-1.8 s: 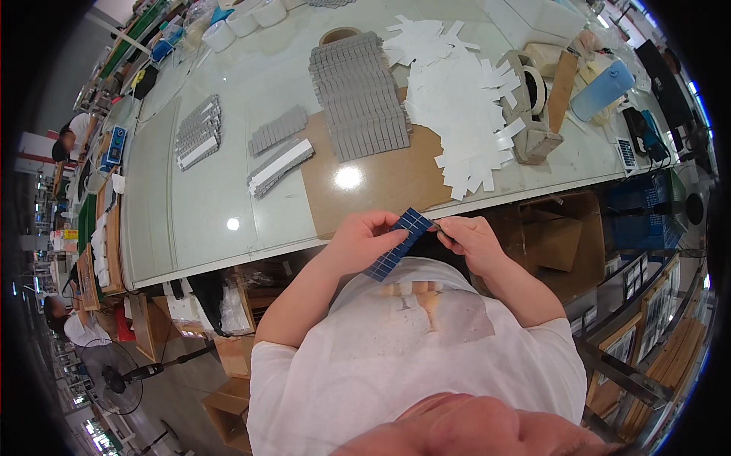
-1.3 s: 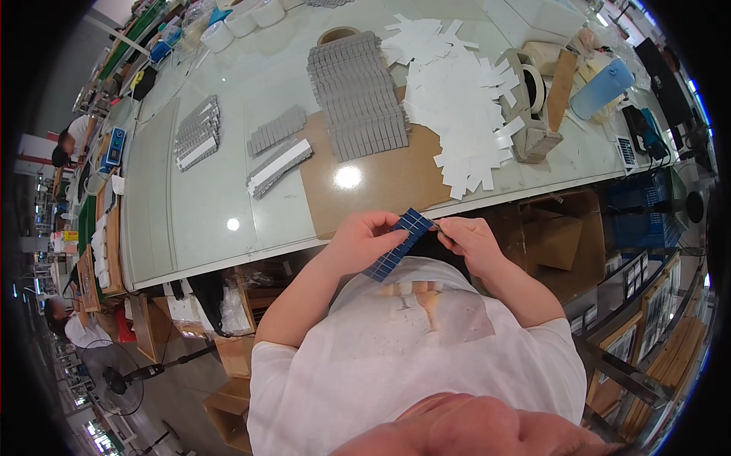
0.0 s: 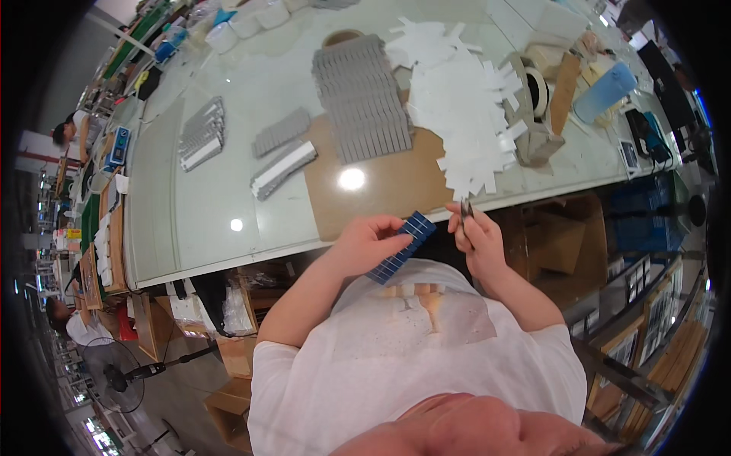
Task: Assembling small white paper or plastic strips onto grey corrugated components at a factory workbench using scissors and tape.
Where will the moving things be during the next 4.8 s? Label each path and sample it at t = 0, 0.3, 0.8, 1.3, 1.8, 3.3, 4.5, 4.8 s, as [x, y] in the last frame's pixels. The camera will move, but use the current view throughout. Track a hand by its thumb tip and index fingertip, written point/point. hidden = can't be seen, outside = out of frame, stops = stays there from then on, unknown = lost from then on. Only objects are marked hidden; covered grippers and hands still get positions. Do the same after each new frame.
blue solar cell strip with grey and white back: [402, 247] [427, 229] [357, 195] [280, 151] [284, 172] stops
small teal snips: [467, 215] [479, 217] [447, 251] [451, 238] [433, 250] [600, 145] stops
left hand: [407, 240]/[410, 236] [414, 227]/[415, 215] [360, 205]/[364, 197] [273, 164]/[266, 140] [428, 259]/[426, 248] [429, 258]/[431, 262] [468, 249]/[470, 252] [468, 249]/[471, 250]
right hand: [462, 219]/[447, 209] [447, 226]/[451, 221] [437, 254]/[431, 238] [448, 245]/[450, 222] [440, 259]/[437, 236] [566, 213]/[570, 210] [475, 256]/[475, 252] [481, 254]/[480, 250]

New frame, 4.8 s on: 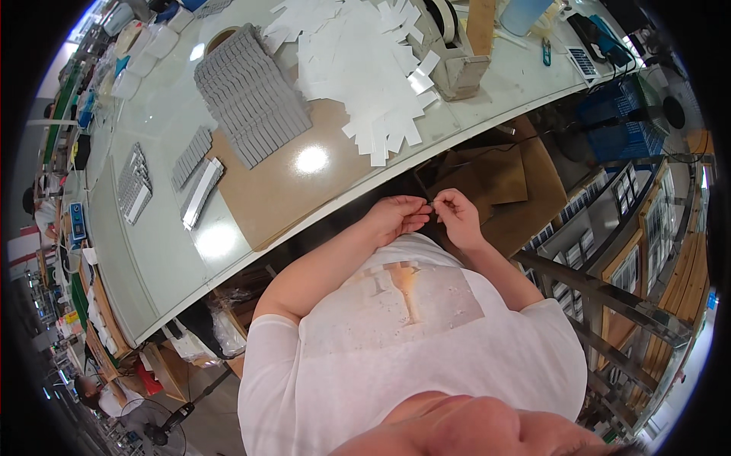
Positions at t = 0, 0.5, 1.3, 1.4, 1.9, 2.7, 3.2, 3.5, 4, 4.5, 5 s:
grey segmented strip: [278, 139] [278, 139] [278, 139] [278, 139] [278, 139] [283, 148] [301, 166] [301, 166] [305, 177] [309, 184] [309, 184]
white adhesive strip: hidden hidden hidden hidden hidden hidden hidden hidden [386, 172] [322, 213] [323, 214]
left hand: [420, 203]/[425, 203] [399, 202]/[401, 200] [364, 223]/[368, 220] [356, 227]/[362, 224] [324, 261]/[331, 254] [279, 225]/[275, 215] [319, 221]/[294, 187] [320, 229]/[298, 202] [323, 225]/[303, 200] [328, 223]/[309, 204] [328, 221]/[311, 202]
right hand: [435, 204]/[434, 201] [482, 198]/[483, 204] [472, 193]/[468, 183] [473, 187]/[469, 178] [397, 184]/[392, 176] [348, 136]/[340, 131] [393, 168]/[386, 144] [398, 170]/[390, 155] [402, 175]/[394, 166] [335, 206]/[332, 202] [333, 208]/[332, 204]

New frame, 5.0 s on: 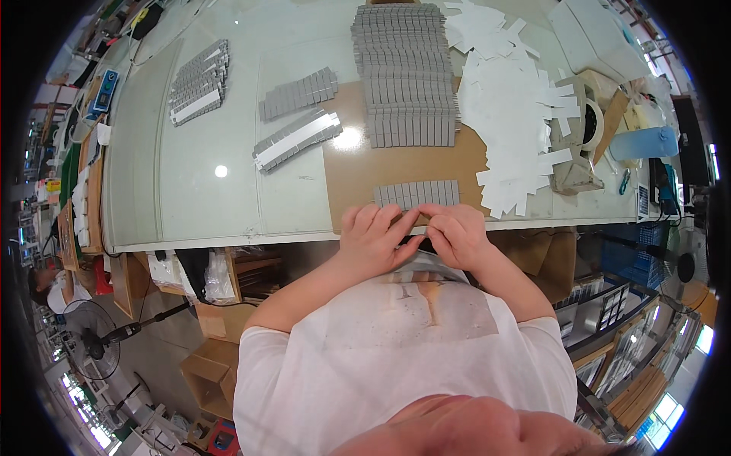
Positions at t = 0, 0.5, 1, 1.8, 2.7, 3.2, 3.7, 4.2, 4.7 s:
white adhesive strip: [419, 229] [427, 235] [427, 235] [407, 233] [394, 235] [395, 237] [441, 249] [435, 239] [439, 234]
left hand: [416, 236]/[415, 213] [417, 235]/[418, 212] [415, 236]/[418, 214] [398, 235]/[399, 216] [388, 235]/[388, 215] [387, 235]/[387, 216] [382, 235]/[386, 218] [413, 242]/[418, 218] [431, 241]/[436, 212]
right hand: [430, 229]/[435, 227] [437, 225]/[441, 223] [439, 225]/[442, 223] [418, 235]/[422, 232] [404, 235]/[407, 234] [406, 235]/[408, 234] [443, 244]/[447, 235] [453, 222]/[451, 216] [450, 220]/[446, 216]

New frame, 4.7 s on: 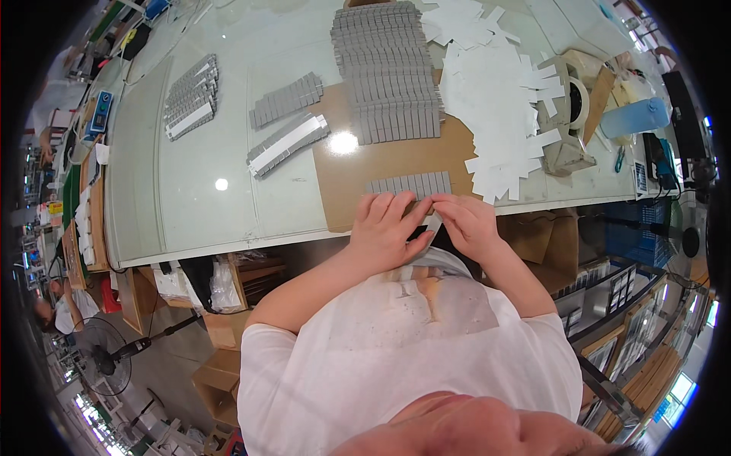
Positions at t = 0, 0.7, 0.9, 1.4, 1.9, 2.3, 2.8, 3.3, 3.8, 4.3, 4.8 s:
white adhesive strip: [433, 225] [431, 226] [421, 234] [411, 188] stops
left hand: [426, 233]/[428, 203] [405, 240]/[407, 216] [371, 234]/[370, 214] [375, 232]/[373, 210] [376, 231]/[374, 210] [374, 230]/[375, 209] [395, 236]/[397, 210] [429, 238]/[435, 202] [430, 237]/[439, 203] [408, 243]/[417, 228] [410, 258]/[419, 245]
right hand: [443, 211]/[439, 206] [456, 213]/[455, 205] [461, 211]/[460, 201] [447, 176]/[446, 171] [444, 176]/[444, 173] [459, 184]/[462, 175] [459, 212]/[463, 191] [439, 214]/[441, 188] [447, 215]/[451, 190] [581, 130]/[578, 133] [558, 202]/[558, 206]

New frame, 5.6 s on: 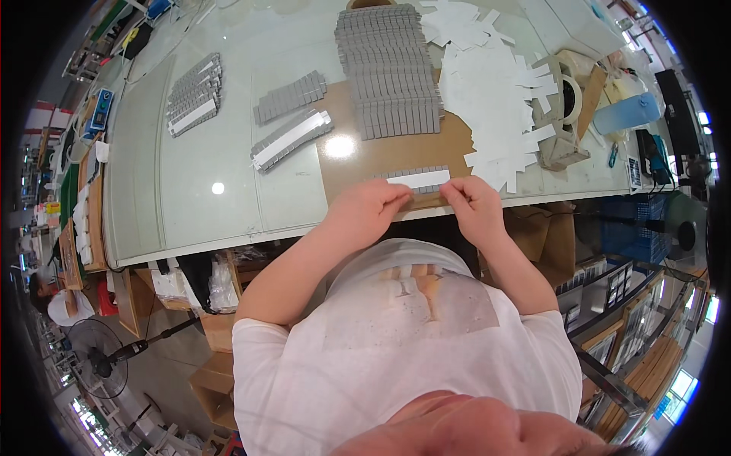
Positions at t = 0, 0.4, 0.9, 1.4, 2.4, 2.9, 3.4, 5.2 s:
grey segmented strip: [412, 181] [415, 181] [415, 180] [409, 182] [358, 218] [276, 138] stops
white adhesive strip: [415, 180] [418, 179] [418, 179] [409, 182] [358, 217] [276, 137] stops
grey segmented strip with metal tab: hidden hidden hidden hidden [401, 123] [401, 123] [401, 123] [410, 176]
left hand: [403, 202]/[406, 198] [408, 192]/[398, 182] [406, 191]/[390, 187] [355, 201]/[347, 192] [345, 232]/[358, 233] [255, 151]/[254, 165] [338, 183]/[325, 181] [364, 201]/[358, 195]
right hand: [441, 191]/[444, 193] [441, 185]/[448, 187] [443, 208]/[450, 185] [442, 210]/[448, 186] [401, 239]/[395, 214] [446, 126]/[444, 121] [448, 131]/[448, 128] [436, 220]/[442, 195]

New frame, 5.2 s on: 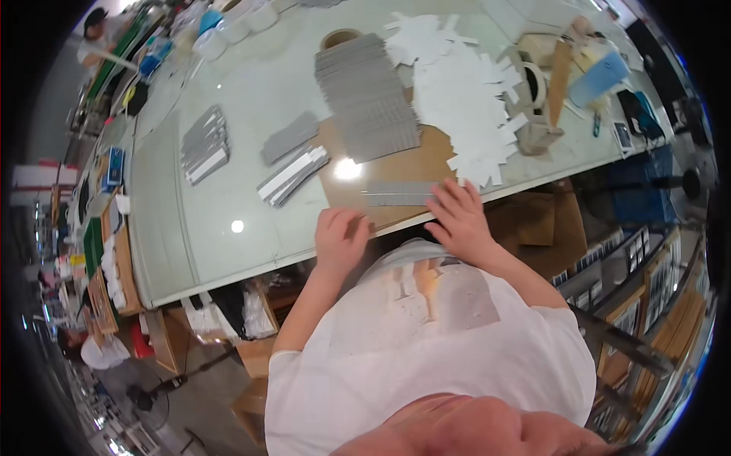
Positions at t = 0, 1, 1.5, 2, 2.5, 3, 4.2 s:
grey segmented strip with metal tab: [400, 192] [392, 197] [415, 182] [403, 188] stops
grey segmented strip: [397, 199] [398, 198] [398, 198] [315, 220] stops
left hand: [364, 221]/[358, 216] [366, 229]/[362, 213] [392, 233]/[387, 203] [328, 247]/[314, 226] [389, 234]/[378, 209] [397, 231]/[389, 209] [386, 234]/[379, 215]
right hand: [431, 225]/[431, 202] [420, 215]/[427, 197] [441, 198]/[450, 181] [446, 191]/[451, 172] [467, 209]/[465, 192] [468, 202]/[465, 191] [397, 227]/[399, 222]

